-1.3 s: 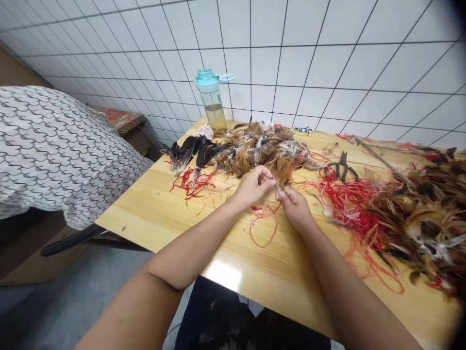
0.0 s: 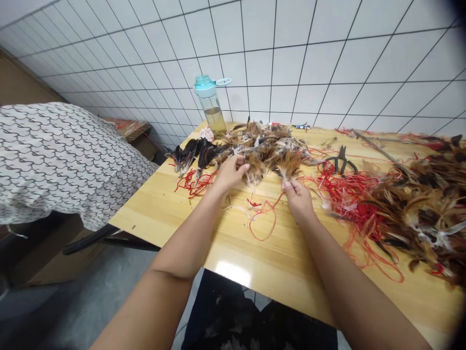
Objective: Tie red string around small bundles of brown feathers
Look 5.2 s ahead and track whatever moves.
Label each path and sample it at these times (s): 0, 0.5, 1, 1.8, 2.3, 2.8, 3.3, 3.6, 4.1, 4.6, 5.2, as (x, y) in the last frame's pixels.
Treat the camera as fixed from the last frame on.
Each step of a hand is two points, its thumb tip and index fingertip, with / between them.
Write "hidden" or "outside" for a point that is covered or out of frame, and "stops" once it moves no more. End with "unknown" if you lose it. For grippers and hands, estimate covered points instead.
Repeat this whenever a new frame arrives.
small bundle of brown feathers: (289, 166) (289, 166) (288, 166) (281, 168) (279, 168) (276, 169) (274, 169) (280, 167) hidden hidden (278, 170)
left hand: (247, 165)/(246, 163) (265, 178)/(259, 176) (263, 176)/(262, 177) (280, 181)/(272, 184) unknown
right hand: (285, 182)/(283, 190) (285, 181)/(284, 190) (286, 182)/(284, 190) (275, 187)/(271, 192) (275, 186)/(278, 197) (273, 189)/(271, 197) (273, 189)/(274, 196) (279, 183)/(279, 192) unknown

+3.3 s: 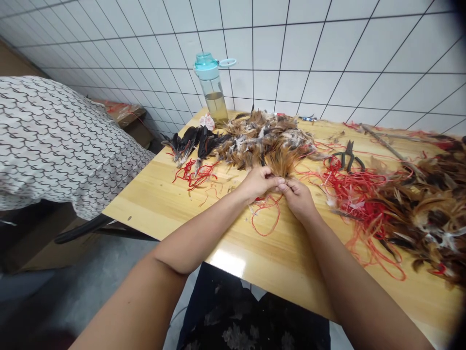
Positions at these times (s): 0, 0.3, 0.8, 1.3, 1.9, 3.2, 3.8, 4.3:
small bundle of brown feathers: (281, 163) (287, 162) hidden hidden (284, 165) (291, 164) (286, 166) (276, 162)
left hand: (291, 183)/(283, 179) (267, 168)/(266, 161) (253, 179)/(262, 174) (257, 173)/(259, 176) (274, 182)/(274, 185) (281, 181)/(281, 183) (289, 184)/(282, 189) (281, 169)/(274, 176)

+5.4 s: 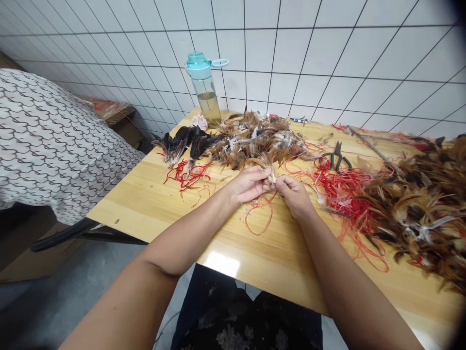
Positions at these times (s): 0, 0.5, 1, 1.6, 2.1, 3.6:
small bundle of brown feathers: (269, 164) (271, 162) (274, 162) (275, 162) hidden (296, 157)
left hand: (274, 170)/(271, 176) (280, 179)/(272, 183) (275, 182)/(272, 184) (281, 182)/(277, 183) (251, 159)/(252, 152) (256, 170)/(257, 172)

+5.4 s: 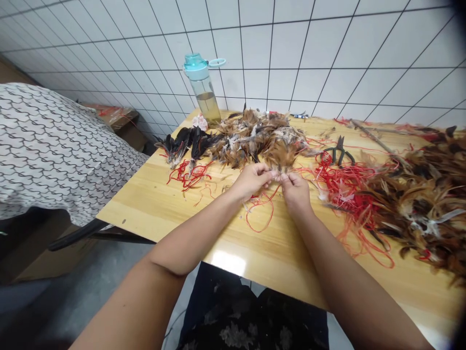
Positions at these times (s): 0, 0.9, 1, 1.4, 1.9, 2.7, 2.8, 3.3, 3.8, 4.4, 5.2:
small bundle of brown feathers: (282, 157) (277, 159) (277, 159) (277, 160) (271, 160) (271, 160) (272, 160) (284, 157) (271, 156) (279, 153) (285, 155)
short piece of red string: hidden hidden hidden hidden hidden hidden hidden hidden hidden (196, 171) (186, 156)
left hand: (281, 172)/(271, 178) (277, 180)/(273, 180) (282, 181)/(277, 181) (287, 181)/(281, 177) (281, 178)/(274, 181) (281, 180)/(273, 185) (281, 180)/(275, 183) (279, 179)/(277, 178) (277, 171)/(272, 170) (196, 174)/(195, 175) (191, 138)/(187, 140)

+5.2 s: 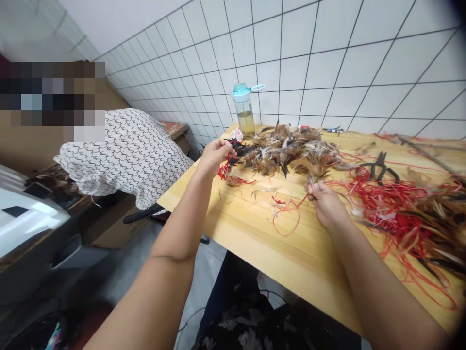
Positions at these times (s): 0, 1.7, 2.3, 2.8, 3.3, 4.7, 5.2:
small bundle of brown feathers: (315, 167) (303, 172) (301, 190) (278, 197) (303, 173) (276, 203) (307, 171)
short piece of red string: (228, 161) (297, 189) (292, 190) (288, 190) (305, 193) (288, 195) (302, 185)
left hand: (235, 148)/(231, 149) (296, 188)/(294, 193) (303, 193)/(300, 198) (287, 188)/(286, 190) (300, 193)/(300, 198) (288, 190)/(287, 193) (297, 186)/(296, 189)
right hand: (306, 184)/(312, 192) (301, 185)/(305, 194) (307, 193)/(304, 197) (292, 199)/(288, 205) (306, 188)/(305, 197) (290, 202)/(289, 209) (298, 191)/(306, 197)

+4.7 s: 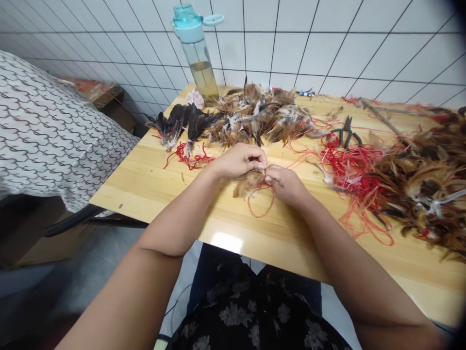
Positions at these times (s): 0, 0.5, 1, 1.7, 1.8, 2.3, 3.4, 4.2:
small bundle of brown feathers: (252, 181) (284, 141) (288, 139) (282, 140) (282, 140) (278, 144) (277, 152) (279, 143)
short piece of red string: (265, 170) (279, 158) (284, 158) (284, 157) (283, 158) (281, 162) (279, 169) (277, 161)
left hand: (265, 165)/(263, 168) (274, 159)/(273, 162) (280, 163)/(276, 166) (279, 160)/(279, 156) (280, 161)/(280, 157) (277, 167)/(280, 164) (280, 178)/(276, 173) (281, 164)/(276, 158)
right hand: (267, 177)/(267, 185) (276, 165)/(284, 171) (278, 161)/(284, 164) (275, 164)/(281, 169) (274, 165)/(281, 170) (276, 158)/(280, 178) (277, 175)/(273, 190) (272, 164)/(274, 178)

